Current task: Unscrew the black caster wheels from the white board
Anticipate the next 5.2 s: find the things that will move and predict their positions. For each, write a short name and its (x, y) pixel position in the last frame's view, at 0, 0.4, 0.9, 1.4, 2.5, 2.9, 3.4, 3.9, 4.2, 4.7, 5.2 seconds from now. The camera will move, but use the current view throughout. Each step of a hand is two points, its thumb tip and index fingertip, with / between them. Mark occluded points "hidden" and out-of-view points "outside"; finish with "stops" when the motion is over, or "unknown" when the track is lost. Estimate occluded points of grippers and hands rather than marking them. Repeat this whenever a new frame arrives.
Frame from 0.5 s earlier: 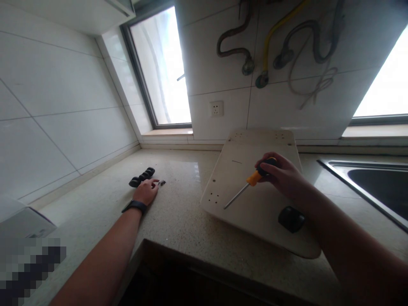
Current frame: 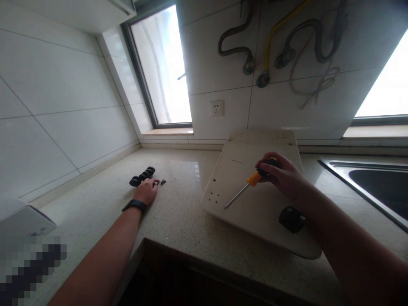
yellow and black screwdriver: (254, 178) (253, 179) (254, 178) (254, 179) (254, 179) (254, 179) (253, 179) (275, 172) (273, 174) (234, 169) (239, 158)
white board: (256, 191) (256, 191) (256, 191) (256, 191) (256, 191) (256, 191) (256, 191) (256, 191) (256, 191) (249, 181) (239, 183)
left hand: (156, 184)/(159, 182) (159, 184)/(160, 184) (159, 184)/(157, 184) (159, 185)/(160, 184) (161, 185)/(161, 184) (161, 185)/(162, 184) (162, 185)/(162, 185) (175, 184)/(177, 184) (221, 226)/(231, 211) (233, 242)/(243, 228) (223, 230)/(233, 211)
right hand: (261, 165)/(264, 162) (260, 164)/(264, 162) (261, 163)/(265, 161) (260, 163)/(264, 161) (259, 164)/(264, 162) (259, 164)/(263, 162) (260, 164)/(264, 161) (282, 153)/(287, 153) (283, 156)/(288, 155) (251, 159)/(260, 159) (253, 145)/(267, 140)

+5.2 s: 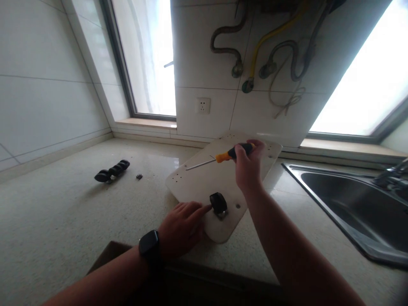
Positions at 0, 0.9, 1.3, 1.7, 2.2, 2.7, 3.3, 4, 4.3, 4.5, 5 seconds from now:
yellow and black screwdriver: (222, 157) (209, 177) (207, 182) (204, 183) (201, 182) (198, 185) (210, 175) (216, 176) (227, 168) (236, 160) (250, 156)
left hand: (201, 226)/(212, 208) (203, 224)/(212, 204) (203, 224)/(212, 208) (203, 224)/(211, 209) (203, 224)/(210, 208) (204, 224)/(209, 208) (212, 243)/(213, 209) (208, 229)/(214, 208) (212, 221)/(219, 201) (216, 218)/(222, 197) (243, 234)/(238, 198)
right hand: (237, 146)/(249, 142) (202, 193)/(189, 163) (200, 197)/(187, 164) (198, 195)/(183, 164) (192, 199)/(182, 166) (198, 192)/(182, 166) (198, 181)/(195, 156) (208, 170)/(205, 155) (215, 164)/(217, 137) (228, 150)/(230, 123) (245, 139)/(243, 125)

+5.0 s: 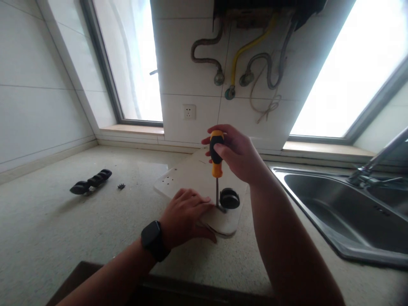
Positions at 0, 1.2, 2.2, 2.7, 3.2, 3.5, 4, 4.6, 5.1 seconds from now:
yellow and black screwdriver: (217, 165) (222, 167) (218, 185) (216, 189) (216, 187) (216, 188) (216, 188) (220, 183) (217, 190)
left hand: (217, 243)/(215, 205) (230, 202)/(225, 198) (226, 217)/(225, 207) (227, 218)/(229, 208) (225, 214)/(223, 206) (224, 214)/(222, 206) (225, 213)/(223, 207) (223, 212)/(223, 208) (223, 216)/(225, 209)
right hand: (211, 148)/(209, 134) (221, 172)/(213, 148) (221, 183)/(200, 159) (221, 187)/(197, 163) (220, 182)/(199, 159) (219, 184)/(199, 162) (214, 188)/(198, 164) (205, 190)/(218, 167) (210, 209)/(215, 178)

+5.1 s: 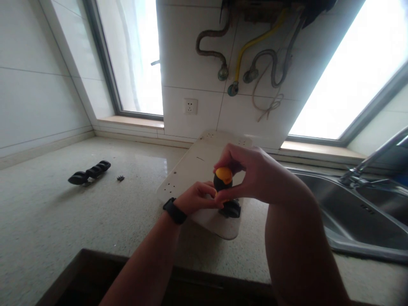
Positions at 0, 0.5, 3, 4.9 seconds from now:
right hand: (215, 200)/(220, 171) (214, 196)/(207, 170) (233, 193)/(210, 170) (225, 196)/(210, 175)

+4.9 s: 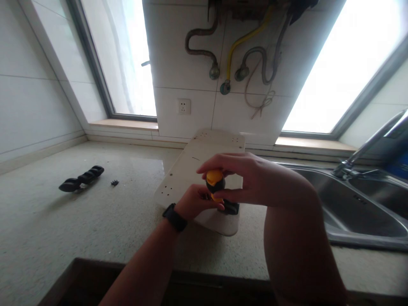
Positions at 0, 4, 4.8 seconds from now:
yellow and black screwdriver: (215, 187) (243, 170) (238, 174)
right hand: (216, 196)/(199, 176) (259, 160)/(259, 163) unknown

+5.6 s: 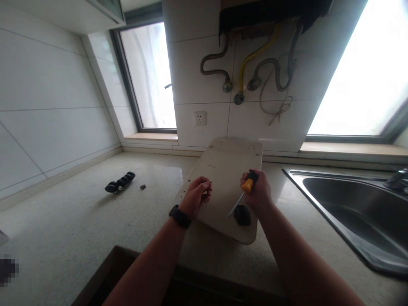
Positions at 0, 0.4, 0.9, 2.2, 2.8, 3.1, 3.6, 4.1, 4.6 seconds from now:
yellow and black screwdriver: (247, 186) (247, 186) (247, 187) (252, 186) (252, 187) (252, 189) (279, 192) (267, 196) (261, 196)
black caster wheel: (242, 215) (242, 215) (242, 215) (242, 215) (239, 208) stops
small dark screw: (210, 184) (145, 183) (139, 189) hidden hidden hidden hidden hidden hidden
left hand: (209, 183)/(207, 186) (148, 184)/(145, 187) (141, 189)/(138, 191) (252, 233)/(242, 218) (230, 213)/(235, 198) (235, 208)/(236, 198) (229, 209)/(238, 199) stops
right hand: (254, 170)/(252, 171) (253, 170)/(252, 170) (252, 169)/(251, 170) (263, 170)/(260, 171) (263, 170)/(261, 172) (264, 170)/(261, 171) (293, 167)/(295, 162) (266, 182)/(269, 172) (256, 187)/(258, 174)

